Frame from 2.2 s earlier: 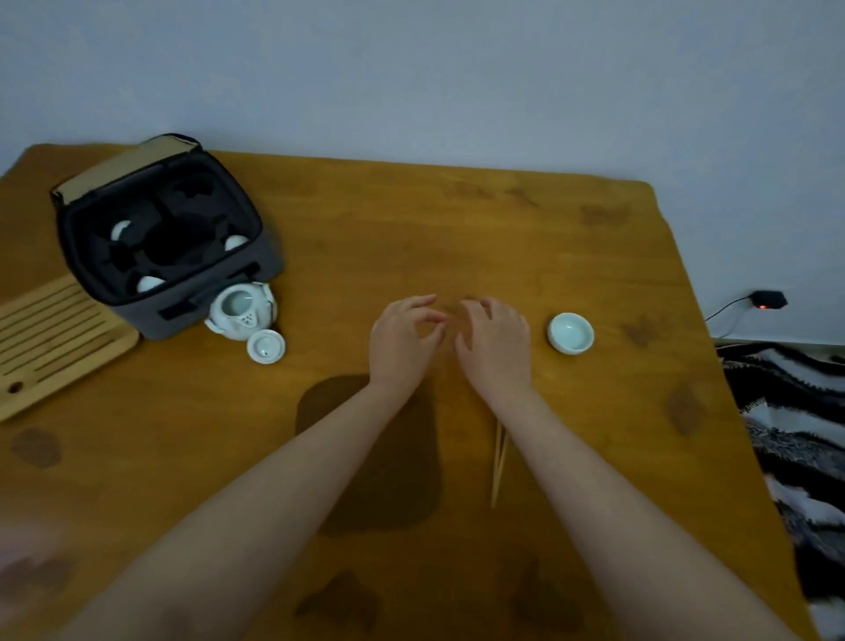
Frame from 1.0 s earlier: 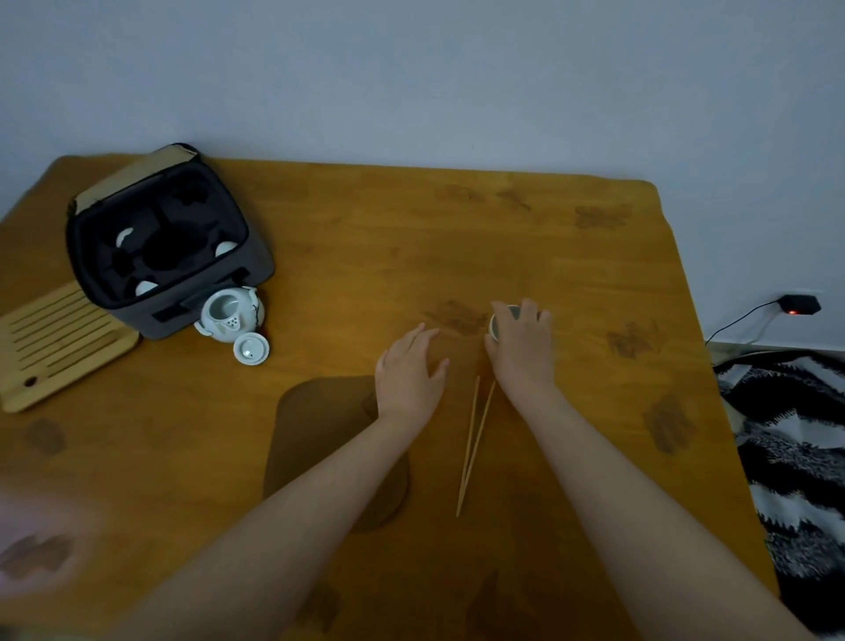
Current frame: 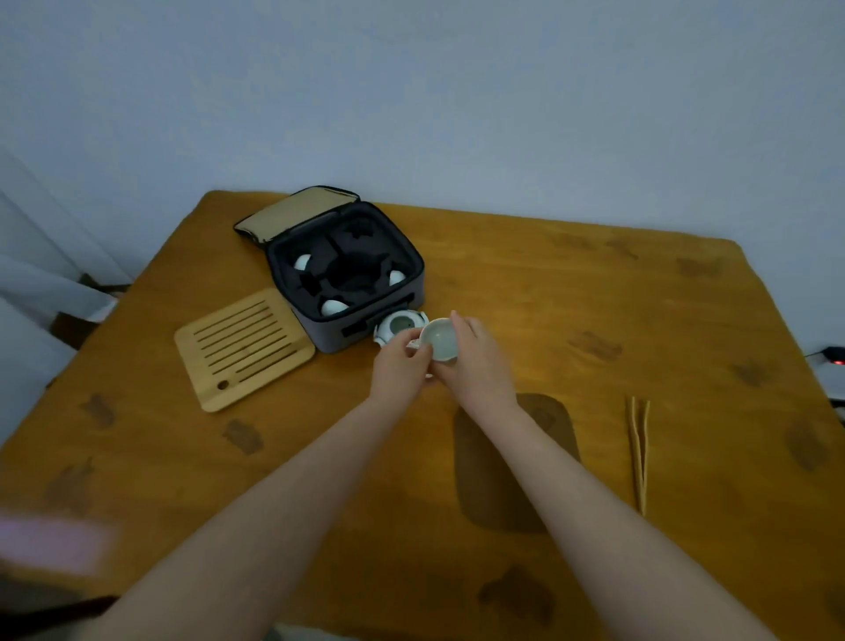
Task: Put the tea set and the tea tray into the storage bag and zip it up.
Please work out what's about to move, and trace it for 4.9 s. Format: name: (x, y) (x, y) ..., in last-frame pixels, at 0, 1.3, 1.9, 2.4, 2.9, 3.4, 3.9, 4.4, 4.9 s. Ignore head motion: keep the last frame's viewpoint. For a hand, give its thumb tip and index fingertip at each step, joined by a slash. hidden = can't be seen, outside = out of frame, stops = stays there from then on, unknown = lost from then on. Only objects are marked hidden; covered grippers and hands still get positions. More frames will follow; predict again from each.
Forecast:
small white teacup: (440, 340) (350, 215) (350, 227) (352, 233) (359, 235) stops
white teapot lid: (420, 368) (420, 368) (420, 368) (420, 368) (420, 368) (421, 368) (422, 367) (440, 327) (400, 320)
left hand: (425, 343)/(428, 331) (360, 277)/(352, 243) (361, 278)/(353, 244) (362, 280)/(352, 247) (356, 279)/(349, 249) (382, 328)/(392, 305) (384, 364)/(393, 328) (384, 368)/(398, 324) (379, 362)/(400, 323)
right hand: (428, 352)/(454, 304) (368, 219)/(363, 204) (365, 243)/(362, 231) (349, 238)/(359, 228) (362, 263)/(374, 241) (415, 342)/(433, 319) (415, 379)/(428, 361) (428, 330)/(429, 324) (412, 328)/(406, 308)

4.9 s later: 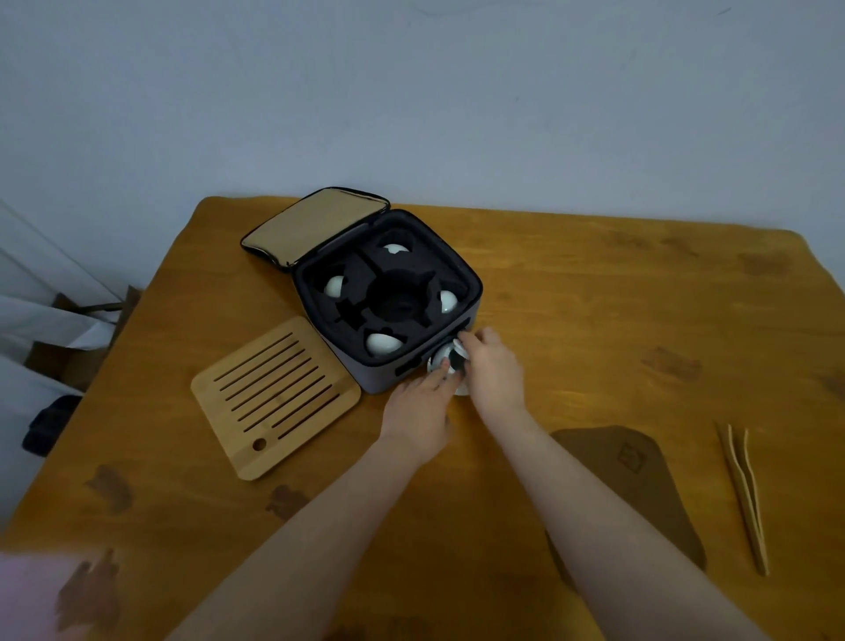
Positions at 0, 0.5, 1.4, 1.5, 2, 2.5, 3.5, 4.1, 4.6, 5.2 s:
white teapot lid: (458, 352) (459, 354) (464, 356) (464, 356) (469, 364) (437, 289) (402, 300) stops
white ceramic teapot: (449, 365) (449, 365) (449, 365) (460, 366) (465, 374) (432, 299) (398, 300) stops
left hand: (443, 406)/(463, 358) (437, 408)/(463, 359) (449, 382)/(443, 384) (451, 380)/(444, 386) (455, 388)/(448, 388) (407, 312)/(412, 315) (368, 305)/(371, 313) (387, 307)/(385, 288) (384, 305)/(388, 286) (274, 334)/(286, 316)
right hand: (475, 360)/(464, 336) (472, 372)/(466, 333) (482, 352)/(491, 323) (493, 341)/(504, 326) (482, 353)/(480, 349) (450, 276)/(444, 275) (425, 278)/(431, 300) (422, 280)/(433, 282) (428, 284)/(434, 298) (396, 320)/(388, 304)

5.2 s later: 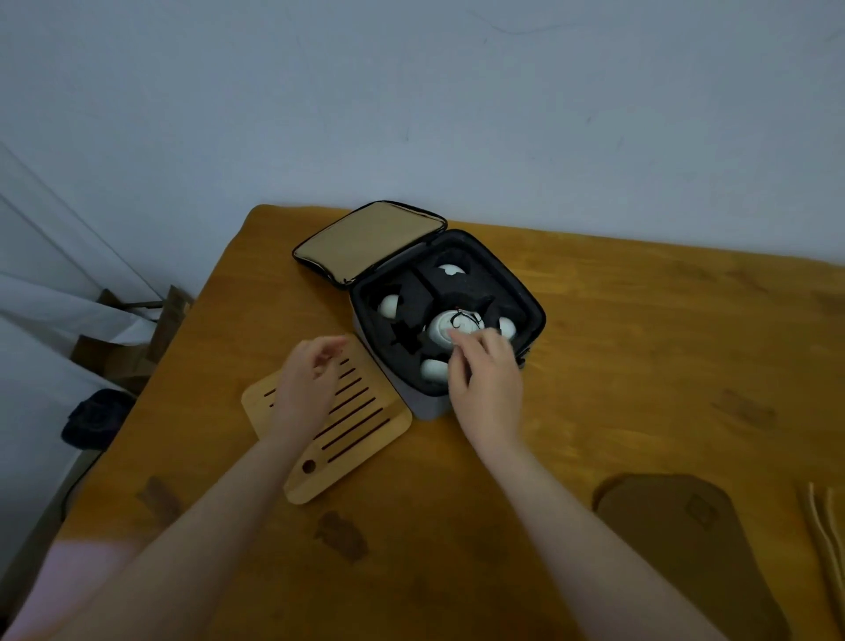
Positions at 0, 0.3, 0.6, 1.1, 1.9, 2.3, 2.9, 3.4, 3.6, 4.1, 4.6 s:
slotted bamboo tea tray: (333, 416) (333, 416) (324, 413) (324, 409) (281, 388) (401, 305) (438, 313) (430, 315) (434, 314) stops
left hand: (334, 355)/(346, 336) (272, 434)/(268, 402) (289, 439)/(262, 410) (266, 428)/(251, 421) (194, 413)/(199, 409) (350, 331)/(320, 302) (402, 333)/(376, 306) (422, 329)/(390, 291) (430, 324)/(379, 276) (423, 335)/(398, 291) (389, 355)/(375, 333)
right hand: (461, 349)/(454, 332) (380, 422)/(371, 402) (361, 429)/(374, 391) (357, 427)/(372, 393) (313, 395)/(347, 347) (441, 297)/(466, 274) (480, 307)/(495, 289) (473, 306)/(481, 284) (479, 311)/(484, 290) (476, 313)/(486, 279) (540, 333)/(517, 290)

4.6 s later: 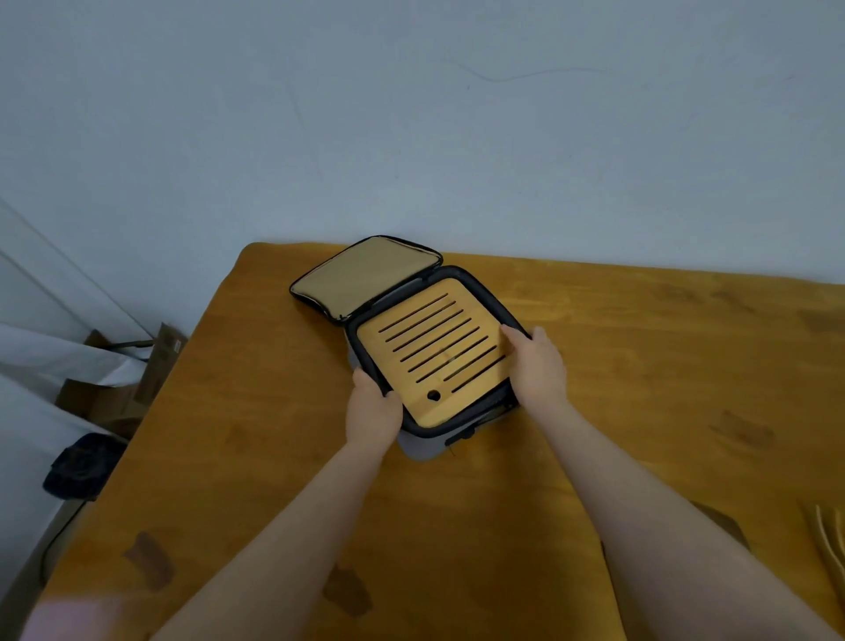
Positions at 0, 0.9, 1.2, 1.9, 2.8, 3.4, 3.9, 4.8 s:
slotted bamboo tea tray: (433, 350) (435, 370) stops
brown tea cloth: (687, 562) (687, 562) (687, 562) (687, 562) (760, 631) (680, 501) (429, 382) (428, 382)
bamboo tea tongs: (829, 549) (829, 549) (829, 549) (829, 549) (827, 560) (677, 457) (496, 341) (506, 366)
gray zippered storage bag with beige lid: (440, 359) (443, 382) stops
left hand: (385, 393)/(370, 371) (440, 413)/(434, 366) (447, 414)/(436, 373) (685, 568)/(686, 502) (678, 593)/(676, 528) (604, 452)/(636, 431) (389, 363)/(369, 324) (361, 309)/(340, 301)
right hand: (535, 364)/(510, 321) (473, 393)/(483, 364) (468, 407)/(484, 370) (699, 548)/(706, 489) (816, 600)/(804, 542) (638, 521)/(643, 470) (497, 373)/(492, 330) (428, 385)/(431, 351)

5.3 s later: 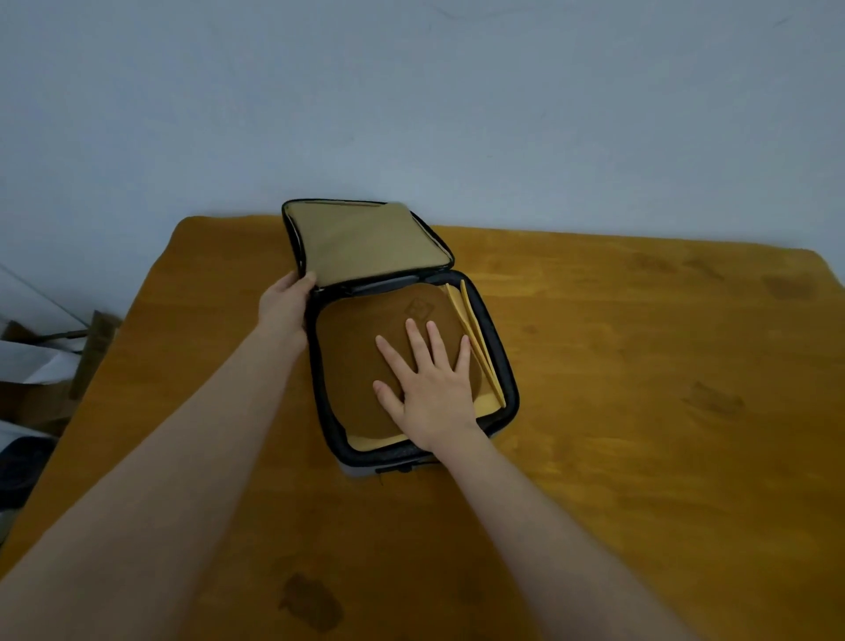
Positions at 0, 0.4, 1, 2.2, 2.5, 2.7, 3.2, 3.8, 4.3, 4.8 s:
left hand: (315, 279)/(300, 274) (309, 274)/(298, 263) (306, 325)/(312, 310) (317, 299)/(345, 299) (310, 309)/(328, 308) (310, 314)/(320, 308) (288, 326)/(291, 329) (298, 424)/(307, 423) (329, 493)/(338, 500) (324, 482)/(335, 489)
right hand: (377, 378)/(383, 334) (381, 386)/(386, 343) (579, 340)/(558, 323) (357, 362)/(362, 316) (357, 362)/(362, 316) (356, 361)/(361, 316) (357, 361)/(362, 315) (358, 358)/(362, 313) (359, 357)/(367, 313) (436, 449)/(469, 367)

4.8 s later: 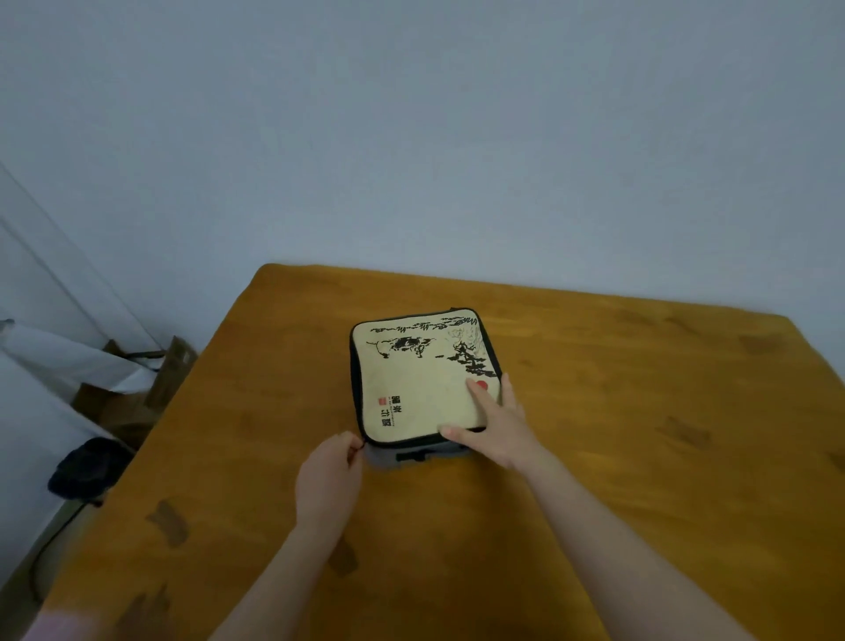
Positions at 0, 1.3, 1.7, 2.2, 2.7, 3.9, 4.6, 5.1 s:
gray zippered storage bag with beige lid: (425, 383) (432, 382) (433, 381) (429, 384) (431, 387) (429, 383) (427, 374) (358, 310)
left hand: (355, 449)/(363, 454) (438, 458)/(453, 453) (452, 402)/(444, 368) (451, 376)/(437, 339) (450, 381)/(444, 346) (394, 415)/(394, 387) (386, 406)/(362, 379) (319, 334)/(302, 309)
right hand: (440, 429)/(470, 377) (450, 446)/(450, 464) (464, 484)/(480, 460) (525, 402)/(524, 397) (491, 310)/(486, 310) (489, 376)/(485, 383) (474, 385)/(482, 386) (401, 330)/(410, 323)

